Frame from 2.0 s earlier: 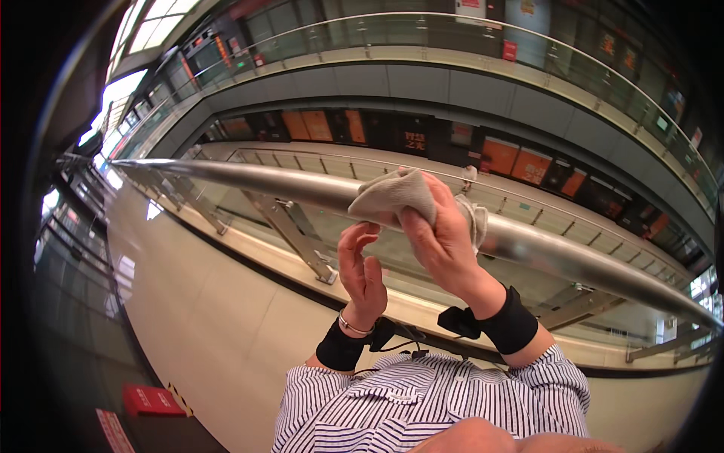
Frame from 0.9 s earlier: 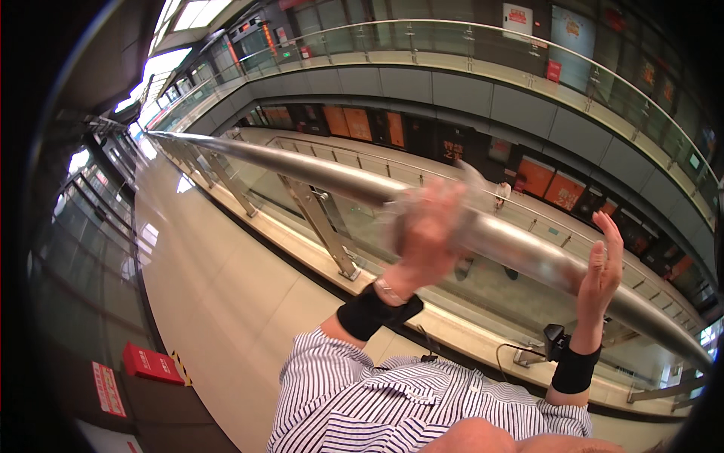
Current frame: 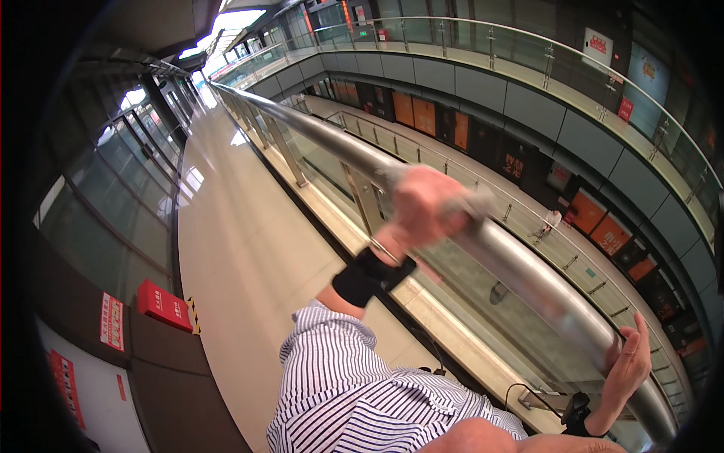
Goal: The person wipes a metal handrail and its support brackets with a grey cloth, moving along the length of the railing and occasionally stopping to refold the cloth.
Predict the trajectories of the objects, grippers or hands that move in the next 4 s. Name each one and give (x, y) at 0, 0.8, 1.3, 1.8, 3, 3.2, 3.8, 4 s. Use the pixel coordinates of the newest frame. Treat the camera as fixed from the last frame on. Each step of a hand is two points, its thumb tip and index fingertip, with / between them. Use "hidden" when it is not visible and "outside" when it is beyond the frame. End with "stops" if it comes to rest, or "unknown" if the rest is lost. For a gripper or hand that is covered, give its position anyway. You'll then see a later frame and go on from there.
grey cloth: (447, 200) (436, 197) (523, 278) (625, 424) (673, 416) (657, 403) (662, 407) hidden
left hand: (457, 206)/(453, 195) (453, 212)/(448, 190) (542, 322)/(559, 284) (607, 443)/(631, 423) (625, 363)/(633, 326) (617, 365)/(621, 329) (638, 361)/(643, 329) (648, 359)/(646, 342)
right hand: (638, 329)/(639, 317) (637, 345)/(639, 326) (625, 351)/(629, 337) (587, 451)/(638, 427) (667, 410)/(670, 409) (647, 398)/(654, 391) (659, 387)/(660, 389) unknown

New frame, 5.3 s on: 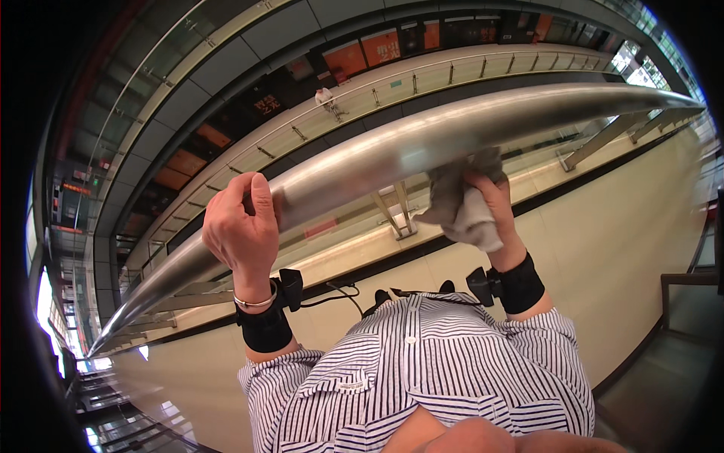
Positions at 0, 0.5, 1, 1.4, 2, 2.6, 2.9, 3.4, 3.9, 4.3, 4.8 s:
grey cloth: (462, 206) (386, 201) (386, 203) (392, 189) (391, 213) (387, 208) (399, 181) (365, 224) (372, 195) (415, 175) (377, 205)
right hand: (470, 176)/(459, 156) (387, 184)/(379, 171) (387, 182)/(387, 168) (391, 194)/(396, 171) (393, 198)/(394, 185) (391, 183)/(390, 171) (375, 185)/(370, 170) (366, 207)/(368, 174) (378, 211)/(377, 195) (384, 178)/(379, 157) (388, 216)/(383, 191)

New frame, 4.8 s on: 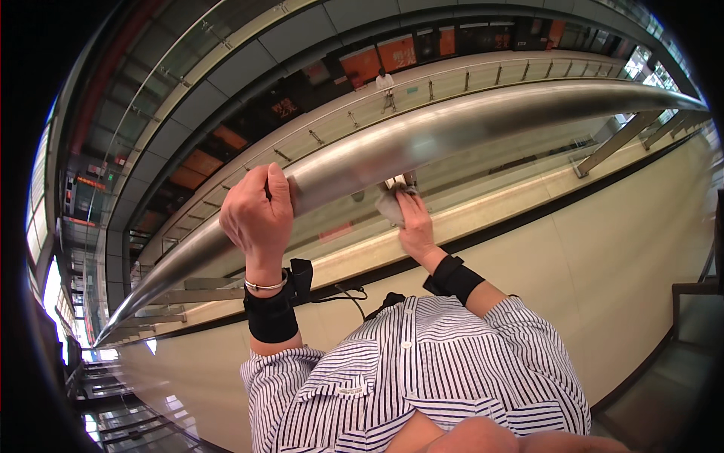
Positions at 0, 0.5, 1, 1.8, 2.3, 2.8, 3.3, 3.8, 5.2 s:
grey cloth: (391, 206) (403, 214) (415, 215) (409, 207) (398, 227) (414, 230) (420, 231) (414, 218) (414, 227)
left hand: (276, 165)/(275, 178) (282, 168)/(280, 180) (288, 165)/(284, 175) (293, 167)/(289, 176) (296, 172)/(292, 179) (296, 170)/(292, 178) (296, 169)/(291, 175) (291, 170)/(286, 177) (296, 173)/(292, 179)
right hand: (402, 217)/(399, 192) (404, 209)/(405, 192) (417, 209)/(429, 190) (407, 204)/(416, 185) (395, 211)/(409, 197) (406, 221)/(415, 186) (412, 219)/(419, 188) (415, 213)/(427, 194) (409, 213)/(418, 188)

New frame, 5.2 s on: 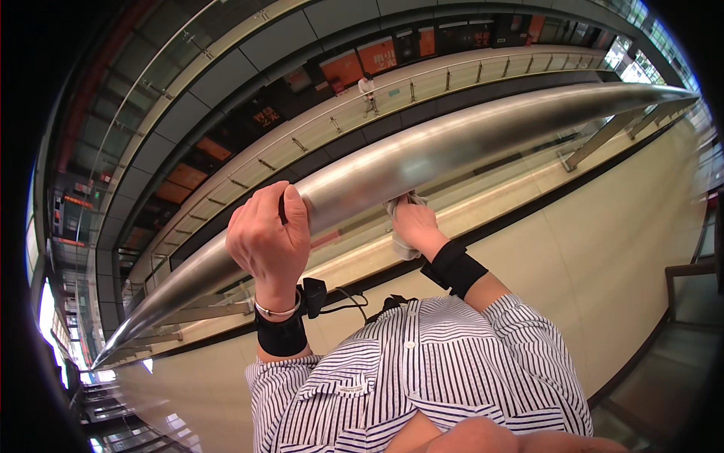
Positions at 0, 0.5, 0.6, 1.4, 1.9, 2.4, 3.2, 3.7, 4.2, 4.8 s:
grey cloth: (403, 232) (414, 248) (415, 243) (407, 233) (410, 232) (434, 237) (359, 202) (384, 179) (388, 196) (393, 198)
left hand: (288, 190)/(284, 196) (290, 186)/(283, 192) (291, 186)/(285, 192) (294, 189)/(286, 190) (296, 188)/(287, 189) (376, 235)/(365, 218) (384, 178)/(364, 152) (399, 186)/(376, 169) (401, 202)/(384, 188) (406, 208)/(391, 194)
right hand: (397, 219)/(404, 194) (410, 236)/(413, 206) (410, 236)/(418, 206) (395, 205)/(403, 201) (400, 206)/(405, 202) (430, 236)/(427, 213) (524, 73)/(517, 52) (500, 47)/(498, 41) (507, 48)/(501, 47) (531, 55)/(525, 65)

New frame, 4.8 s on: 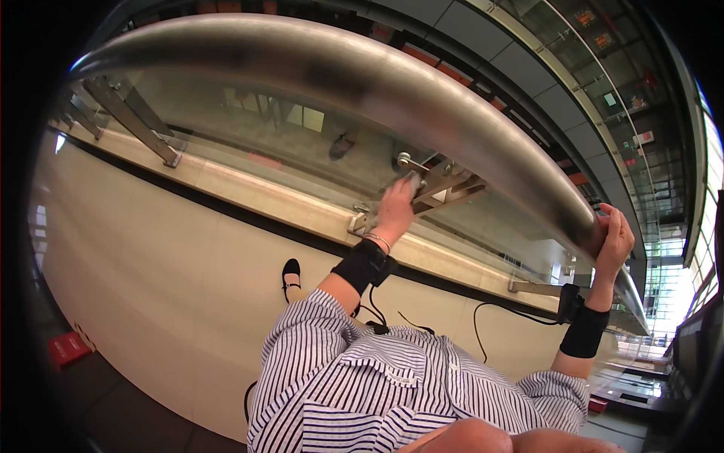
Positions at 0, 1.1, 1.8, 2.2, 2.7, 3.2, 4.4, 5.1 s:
grey cloth: (405, 186) (413, 201) (413, 212) (379, 220) (401, 216) (399, 219) (386, 226) (433, 211)
left hand: (406, 203)/(408, 181) (408, 222)/(412, 191) (411, 231)/(411, 199) (385, 231)/(386, 211) (398, 229)/(389, 204) (402, 236)/(399, 213) (393, 243)/(382, 223) (430, 234)/(426, 199)
right hand: (615, 211)/(602, 209) (628, 237)/(614, 233) (635, 240)/(620, 235) (639, 243)/(623, 238) (659, 247)/(652, 240) (675, 237)/(670, 230) (676, 240)/(667, 238) (643, 236)/(637, 233)

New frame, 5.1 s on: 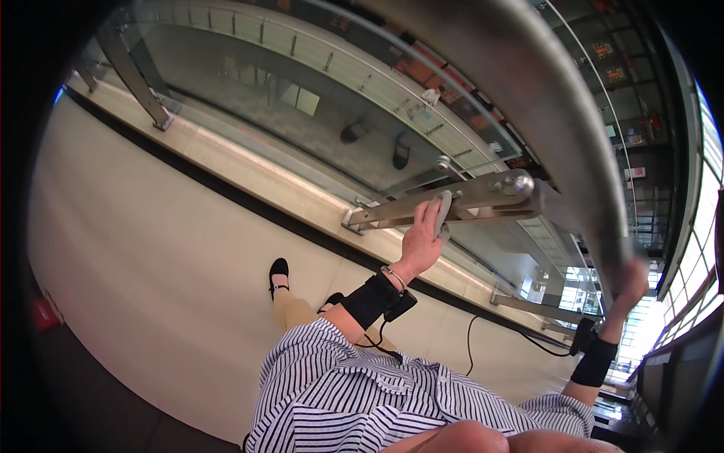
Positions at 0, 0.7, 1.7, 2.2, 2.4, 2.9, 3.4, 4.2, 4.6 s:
grey cloth: (441, 213) (428, 209) (454, 232) (439, 220) (435, 233) (453, 234) (446, 265) (482, 254) (482, 233)
left hand: (434, 235)/(436, 200) (435, 198)/(438, 160) (471, 223)/(477, 202) (441, 226)/(447, 215) (442, 237)/(447, 227) (455, 250)/(466, 229) (454, 251)/(464, 229) (529, 249)/(547, 234) (529, 127)/(522, 106)
right hand: (634, 264)/(628, 260) (579, 230)/(582, 230) (603, 238)/(591, 241) (599, 240)/(588, 243) (597, 246)/(586, 248) (599, 244)/(588, 247) (602, 279)/(589, 272) (488, 245)/(485, 232) (517, 236)/(509, 218)

